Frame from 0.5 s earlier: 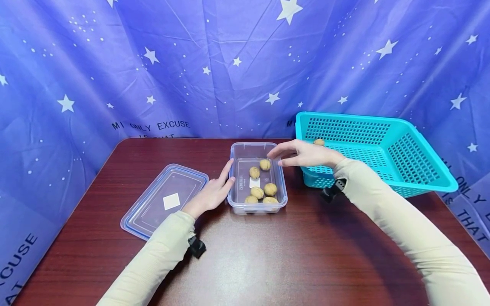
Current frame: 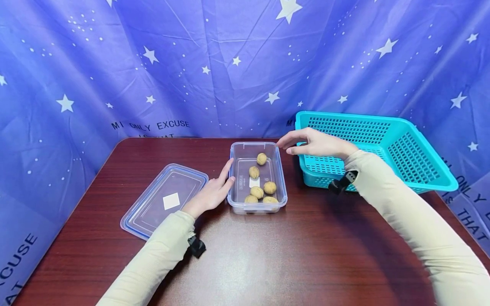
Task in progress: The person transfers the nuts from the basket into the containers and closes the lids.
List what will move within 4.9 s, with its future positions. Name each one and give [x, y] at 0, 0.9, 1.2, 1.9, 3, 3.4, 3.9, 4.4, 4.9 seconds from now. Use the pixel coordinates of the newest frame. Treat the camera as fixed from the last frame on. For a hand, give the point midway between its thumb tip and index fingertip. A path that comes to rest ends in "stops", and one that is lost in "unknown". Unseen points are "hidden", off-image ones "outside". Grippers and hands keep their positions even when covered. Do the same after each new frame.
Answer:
walnut: [319, 143] [319, 143] [319, 143] [319, 143] [317, 150] [315, 141] [313, 137] [312, 133] [311, 133]
right hand: [286, 149] [307, 130] [314, 129] [321, 133] [320, 149] [318, 140] [316, 136] [316, 131] [313, 132]

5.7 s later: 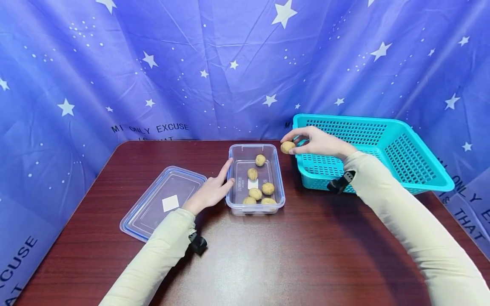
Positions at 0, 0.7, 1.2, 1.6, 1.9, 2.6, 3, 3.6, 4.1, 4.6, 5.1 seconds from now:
walnut: [288, 147] [268, 163] [267, 177] stops
clear plastic lid with blue rim: [165, 203] [165, 203] [165, 203] [165, 203] [165, 203] [165, 203] [165, 203] [165, 203] [161, 207] [161, 207] [166, 193]
left hand: [236, 169] [236, 168] [236, 168] [236, 168] [232, 164] [216, 160] [200, 164] [173, 172] [153, 182] [144, 197] [144, 188]
right hand: [290, 147] [270, 163] [265, 162] [270, 163] [265, 168] [239, 183] [219, 191] [200, 203] [188, 207] [193, 198] [193, 183]

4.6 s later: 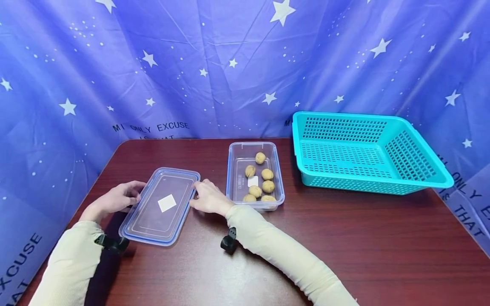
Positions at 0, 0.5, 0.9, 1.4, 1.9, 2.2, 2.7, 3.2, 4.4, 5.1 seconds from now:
clear plastic lid with blue rim: [162, 205] [167, 191] [174, 180] [200, 170] [220, 166] [230, 161] [243, 150] [249, 141] [246, 158] [252, 169]
left hand: [145, 195] [145, 187] [155, 176] [178, 165] [197, 160] [205, 155] [215, 142] [219, 136] [224, 154] [234, 164]
right hand: [194, 196] [194, 182] [200, 168] [229, 158] [250, 154] [260, 149] [276, 143] [282, 137] [279, 153] [278, 165]

